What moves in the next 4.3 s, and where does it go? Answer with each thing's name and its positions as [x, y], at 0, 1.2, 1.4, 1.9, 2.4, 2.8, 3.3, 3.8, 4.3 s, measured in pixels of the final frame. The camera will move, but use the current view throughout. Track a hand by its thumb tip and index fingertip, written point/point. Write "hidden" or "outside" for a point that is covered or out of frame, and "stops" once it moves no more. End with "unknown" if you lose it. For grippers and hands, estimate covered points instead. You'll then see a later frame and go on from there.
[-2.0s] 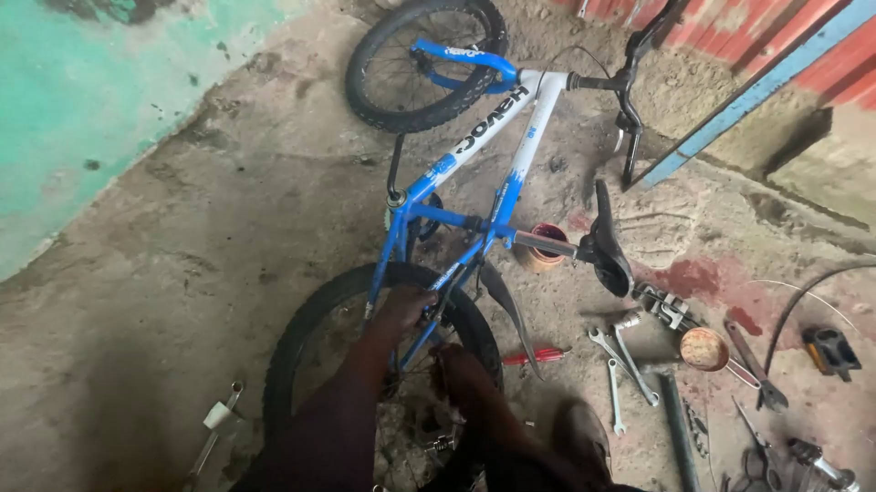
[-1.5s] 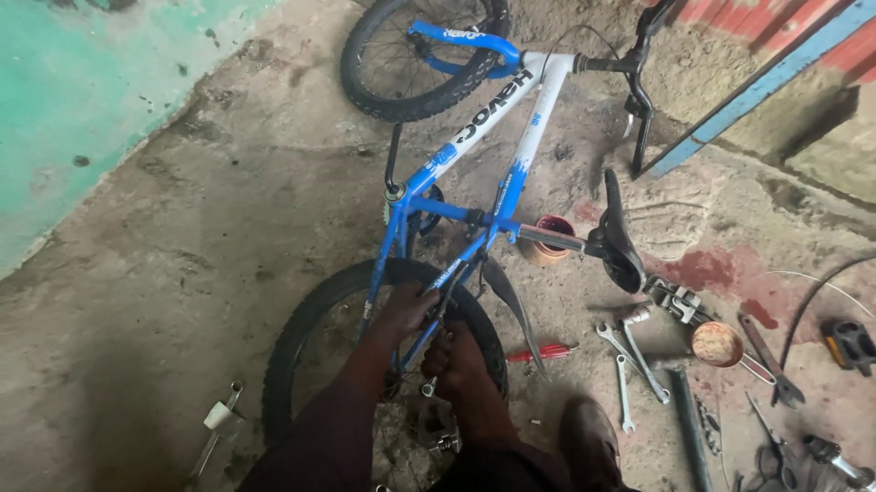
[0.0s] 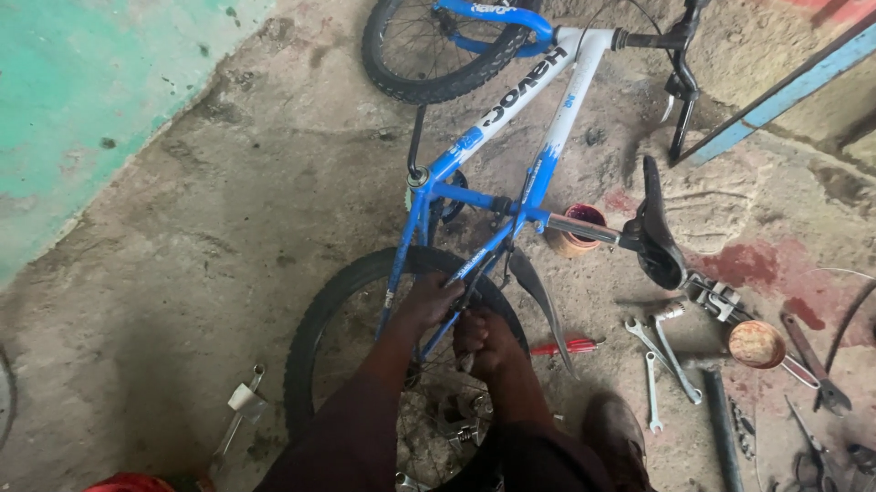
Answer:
small silver wrench: [468, 359] hidden hidden [471, 326] [487, 344] [474, 332] [484, 341] [494, 350] [479, 324]
right hand: [473, 307]/[483, 319] [482, 318]/[464, 350] [494, 310]/[466, 322] [478, 324]/[484, 351] [476, 330]/[483, 347] [470, 341]/[484, 340] [471, 330]/[487, 326] [478, 322]/[473, 342] [482, 337]/[504, 309]

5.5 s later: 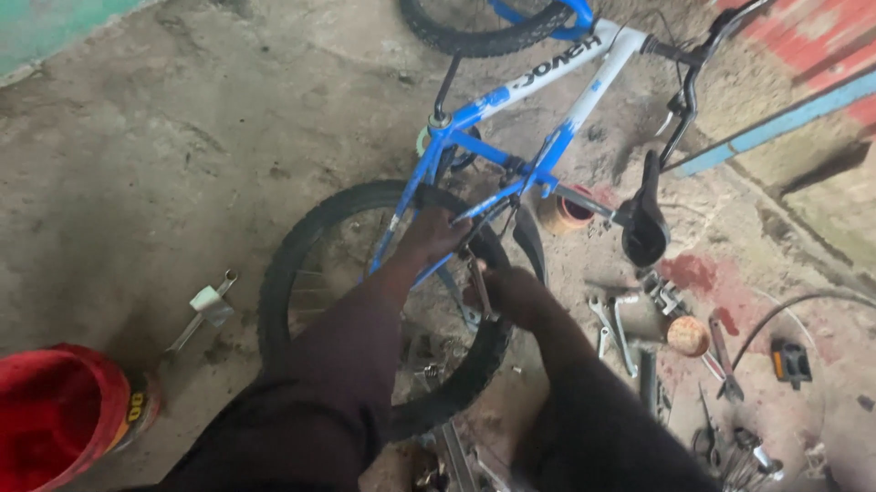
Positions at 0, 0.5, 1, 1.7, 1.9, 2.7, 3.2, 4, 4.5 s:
small silver wrench: [482, 291] [477, 272] [472, 263] [468, 259] [474, 265] [474, 259] [474, 253] [471, 262] [467, 261]
left hand: [470, 223]/[449, 238] [467, 219]/[447, 235] [465, 219]/[449, 234] [462, 218]/[442, 234] [462, 213]/[447, 227] stops
right hand: [482, 298]/[480, 292] [473, 285]/[497, 272] [465, 264]/[484, 260] [472, 296]/[477, 286] [470, 265]/[474, 267] [466, 264]/[485, 247] [479, 264]/[491, 255] [471, 254]/[472, 262] [459, 274]/[478, 255]

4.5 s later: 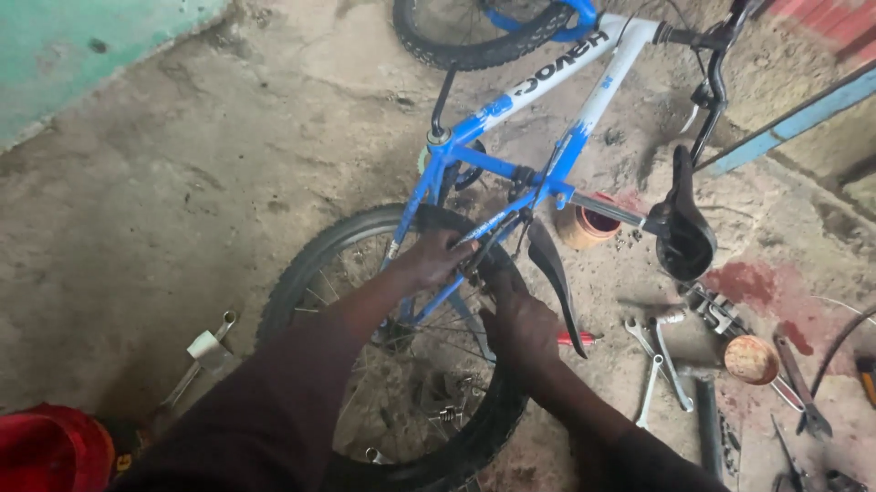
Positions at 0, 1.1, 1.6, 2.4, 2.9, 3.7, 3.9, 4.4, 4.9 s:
small silver wrench: [486, 301] [502, 324] hidden hidden hidden [606, 252] hidden hidden hidden
right hand: [478, 315]/[498, 293] [468, 264]/[474, 270] [463, 270]/[477, 256] [468, 269]/[477, 266] [466, 263]/[481, 252] [634, 202]/[638, 206] [538, 234]/[528, 261] [466, 271]/[481, 260] [465, 286]/[480, 271]

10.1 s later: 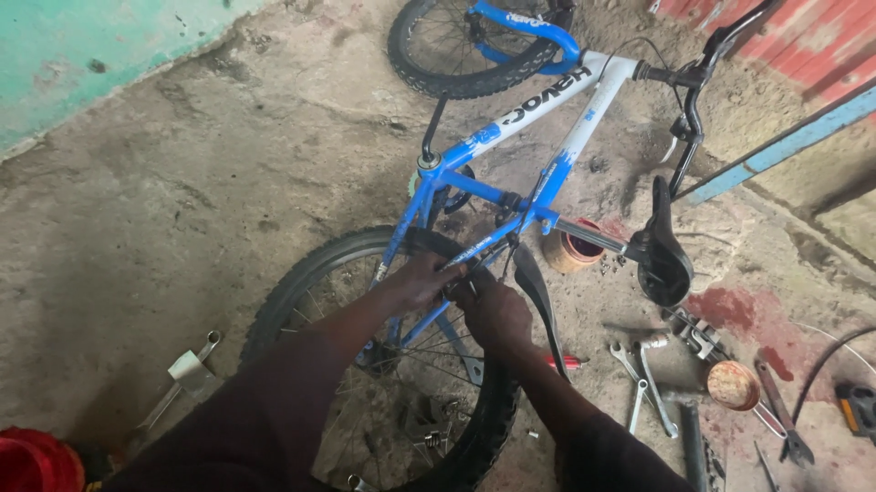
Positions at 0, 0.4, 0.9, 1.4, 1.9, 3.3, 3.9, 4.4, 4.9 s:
black brake caliper: [465, 283] [465, 283] [465, 283] [465, 283] [465, 283] [469, 280] [462, 287] [466, 286] [483, 290]
left hand: [462, 266]/[453, 288] [460, 266]/[452, 288] [463, 266]/[453, 289] [463, 265]/[451, 289] [461, 263]/[453, 287] [448, 276]/[444, 266] [434, 288]/[450, 294] [449, 279]/[458, 284] [477, 301]/[478, 296]
right hand: [455, 291]/[470, 286] [458, 295]/[469, 287] [459, 296]/[467, 289] [456, 293]/[468, 289] [455, 294]/[469, 285] [497, 268]/[515, 250] [479, 266]/[484, 271] [483, 260]/[487, 269] [498, 268]/[497, 293]

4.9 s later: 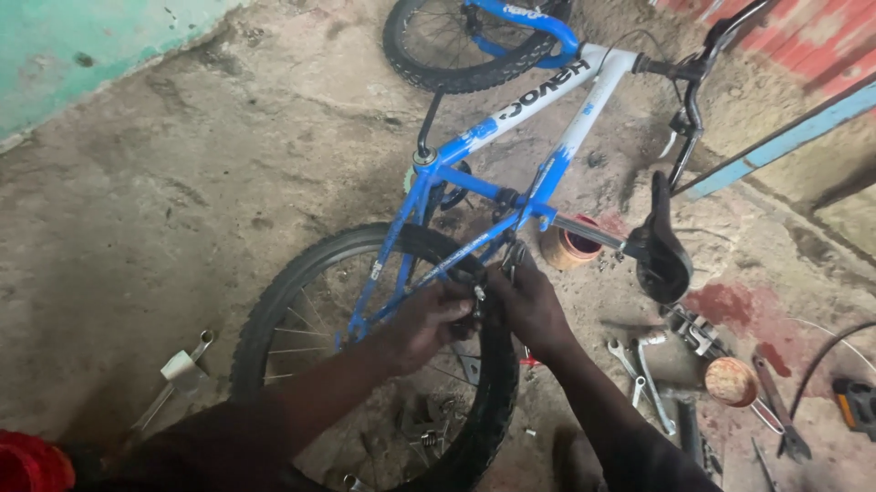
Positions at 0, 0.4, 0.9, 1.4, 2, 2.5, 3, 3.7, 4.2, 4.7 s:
small silver wrench: hidden hidden hidden [546, 451] [548, 460] [557, 491] outside [553, 402] hidden hidden
black brake caliper: [475, 294] [501, 300] [533, 346] [491, 241] [475, 214] [462, 221] [506, 250] [469, 240] [537, 285] [569, 300]
left hand: [469, 305]/[471, 298] [488, 331]/[483, 298] [550, 347]/[547, 321] [513, 253]/[507, 240] [489, 217]/[482, 202] [463, 221]/[479, 197] [478, 276]/[503, 229] [432, 260]/[418, 253] [500, 268]/[474, 262] [565, 307]/[520, 260]
right hand: [490, 272]/[489, 296] [536, 280]/[524, 310] [643, 309]/[601, 376] [537, 415]/[544, 415] [585, 454]/[581, 437] [546, 322]/[503, 342] [543, 312]/[530, 348] [547, 260]/[508, 245] [609, 266]/[542, 222] [627, 267]/[571, 238]

